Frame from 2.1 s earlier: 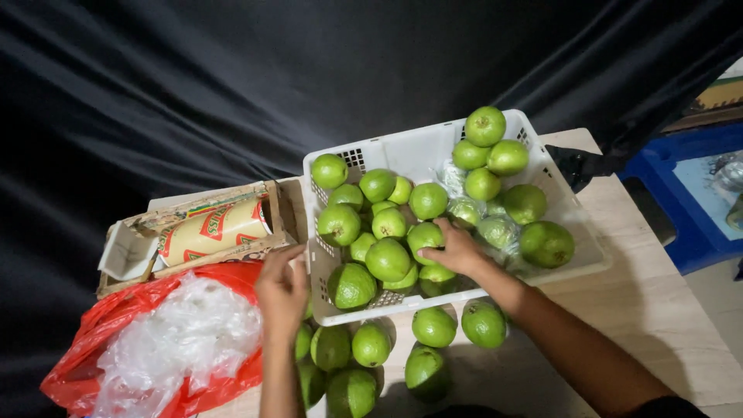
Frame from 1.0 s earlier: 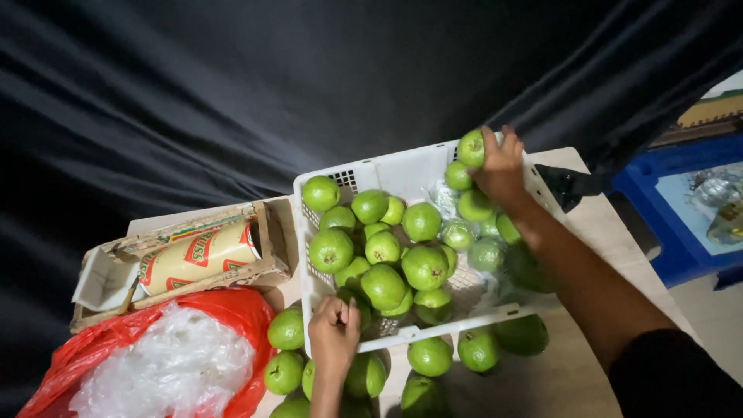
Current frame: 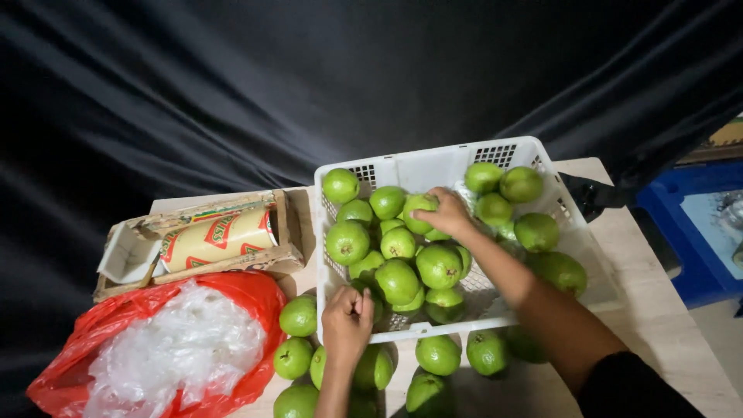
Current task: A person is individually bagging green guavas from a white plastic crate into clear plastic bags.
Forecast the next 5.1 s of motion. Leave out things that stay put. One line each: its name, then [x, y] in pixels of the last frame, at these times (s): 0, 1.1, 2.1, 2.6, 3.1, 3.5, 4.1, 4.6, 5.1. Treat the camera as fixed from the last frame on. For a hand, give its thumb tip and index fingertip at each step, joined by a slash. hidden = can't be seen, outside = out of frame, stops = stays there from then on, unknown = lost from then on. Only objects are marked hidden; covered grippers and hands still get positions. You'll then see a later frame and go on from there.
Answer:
pale green guava: [521, 185] [509, 182] [381, 210] stops
green guava: [483, 178] [483, 178] [483, 178] [483, 178] [478, 175] [453, 170] [386, 236] stops
round green guava: [493, 209] [493, 209] [493, 209] [493, 209] [493, 209] [493, 209] [493, 209] [493, 209] [462, 195]
right hand: [412, 215]/[426, 196] [509, 188]/[513, 167] [375, 223]/[384, 190] [436, 175]/[443, 159] [472, 187]/[483, 165] [441, 183]/[462, 154] [382, 256]/[385, 216] [383, 260]/[386, 219] [462, 204]/[467, 182]

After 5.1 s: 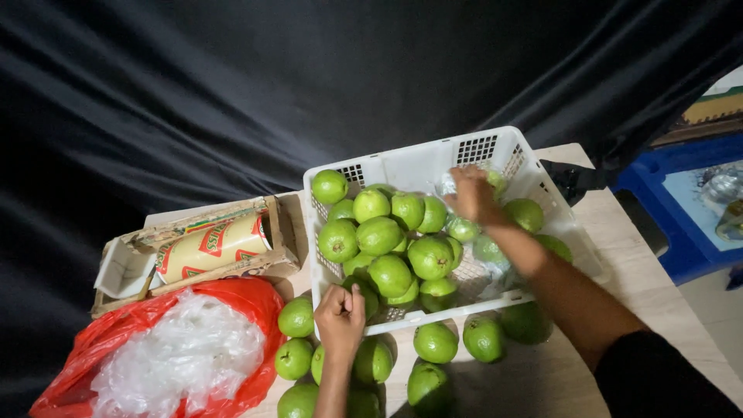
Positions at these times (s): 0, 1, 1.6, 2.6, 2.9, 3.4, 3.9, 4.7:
round green guava: [445, 183] [385, 163] [359, 171] stops
large green guava: [522, 216] [522, 216] [522, 216] [518, 216] [518, 215] [391, 236] [339, 274] [343, 267]
left hand: [352, 288]/[345, 315] [351, 286]/[344, 313] [350, 286]/[343, 312] [357, 286]/[346, 310] [347, 284]/[340, 312] [303, 289]/[313, 301] [306, 289]/[309, 282] [323, 284]/[327, 278]
right hand: [447, 196]/[450, 174] [381, 169]/[396, 150] [357, 180]/[368, 160] [510, 222]/[496, 194] [511, 230]/[497, 197] [400, 265]/[375, 210] [352, 294]/[323, 265] [524, 268]/[509, 225]

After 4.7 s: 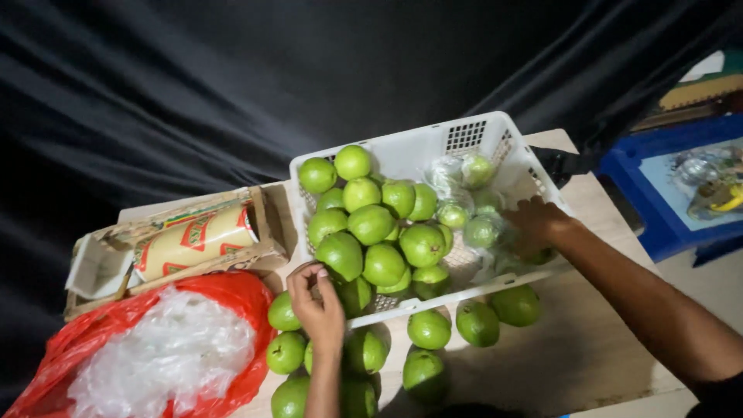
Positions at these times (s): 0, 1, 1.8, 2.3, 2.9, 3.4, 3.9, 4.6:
large dark green guava: [535, 246] [318, 180] stops
oblong green guava: [425, 375] [425, 375] [425, 375] [425, 375] [425, 375] [425, 375] [422, 371] [402, 367]
left hand: [317, 274]/[321, 269] [319, 275]/[321, 271] [321, 273]/[322, 271] [319, 274]/[323, 270] [316, 275]/[319, 268] [407, 375]/[407, 364] [446, 383]/[401, 354] [421, 383]/[387, 353]
right hand: [515, 253]/[500, 211] [317, 201]/[320, 157] [358, 197]/[357, 167] [571, 286]/[563, 286] [543, 343]/[542, 327] [542, 344]/[543, 329] [537, 344]/[534, 335] [517, 229]/[518, 231]

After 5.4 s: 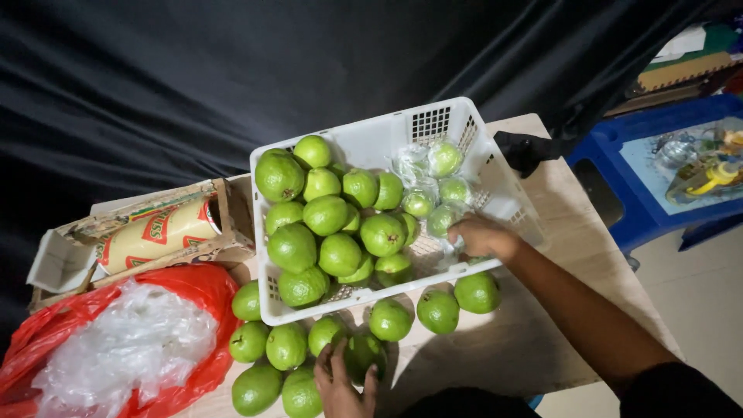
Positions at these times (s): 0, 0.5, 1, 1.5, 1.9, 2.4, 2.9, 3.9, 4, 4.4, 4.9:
oval green guava: [473, 244] [472, 241] [466, 233] [440, 240] [448, 243] [435, 251] [445, 243] [446, 249] [450, 252] [438, 238] [458, 215]
clear plastic bag: [467, 246] [468, 228] [472, 213] [450, 218] [460, 219] [452, 228] [456, 213] [453, 218] [449, 226] [442, 234] [466, 219]
left hand: [373, 368]/[344, 340] [427, 284]/[422, 263] [458, 216]/[457, 210] [452, 206]/[456, 198] [465, 208]/[459, 198] [462, 209]/[455, 200] [433, 191]/[437, 198] [422, 216]/[419, 193] [431, 214]/[422, 188] [497, 212]/[488, 170] [436, 199]/[429, 174]
right hand: [462, 265]/[453, 248] [462, 200]/[469, 208] [495, 176]/[490, 174] [453, 204]/[452, 183] [486, 181]/[478, 182] [464, 196]/[460, 192] [498, 173]/[493, 173] [487, 178]/[473, 181] [463, 193]/[451, 201] [455, 237]/[457, 238] [450, 244]/[436, 223]

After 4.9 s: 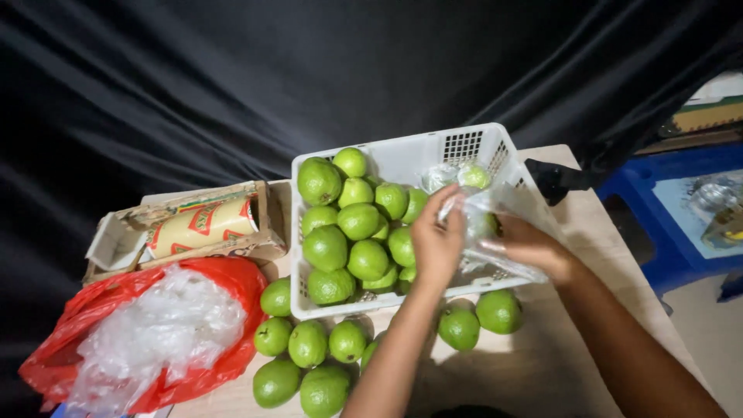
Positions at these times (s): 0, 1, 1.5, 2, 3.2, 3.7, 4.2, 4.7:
oval green guava: [485, 226] [354, 303] [310, 323] [395, 318] [446, 205] [402, 169] stops
clear plastic bag: [493, 230] [338, 279] [192, 295] [201, 284] hidden hidden hidden hidden
left hand: [464, 210]/[460, 186] [308, 292]/[311, 283] [214, 315]/[214, 297] [241, 302]/[220, 276] [351, 347]/[357, 334] [355, 329]/[361, 321] [358, 327]/[364, 320] [370, 319]/[376, 312]
right hand: [476, 252]/[463, 233] [393, 273]/[346, 270] [350, 307]/[324, 297] [429, 311]/[408, 290] [449, 216]/[457, 191] [397, 167]/[417, 166] [405, 172]/[410, 174] [474, 246]/[477, 235]

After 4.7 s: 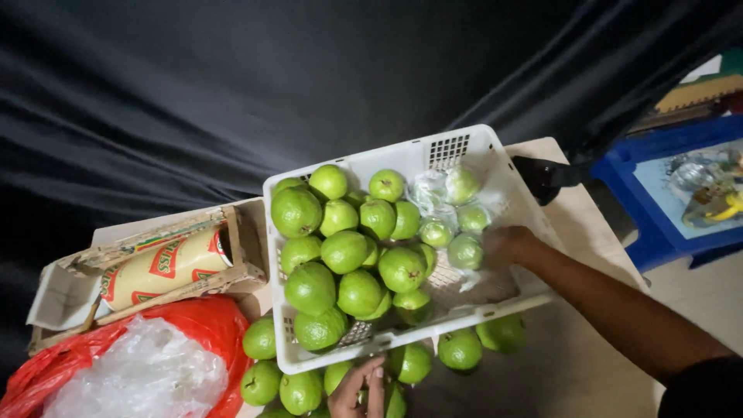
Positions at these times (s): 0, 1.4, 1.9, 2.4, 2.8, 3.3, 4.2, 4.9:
small green guava: [466, 252] [456, 248] [463, 269] [459, 267] [462, 269] [466, 273] [465, 270] [460, 269]
left hand: [377, 369]/[383, 360] [469, 270]/[442, 240] [443, 239]/[453, 234] [445, 235]/[458, 234] [442, 241]/[455, 239] [461, 256]/[461, 250] [451, 245]/[452, 242] [447, 241]/[443, 241]
right hand: [476, 261]/[477, 247] [458, 246]/[447, 206] [461, 264]/[470, 241] [461, 245]/[470, 235] [474, 234]/[477, 231] [470, 245]/[471, 239] [475, 231]/[475, 229] [491, 202]/[489, 206]

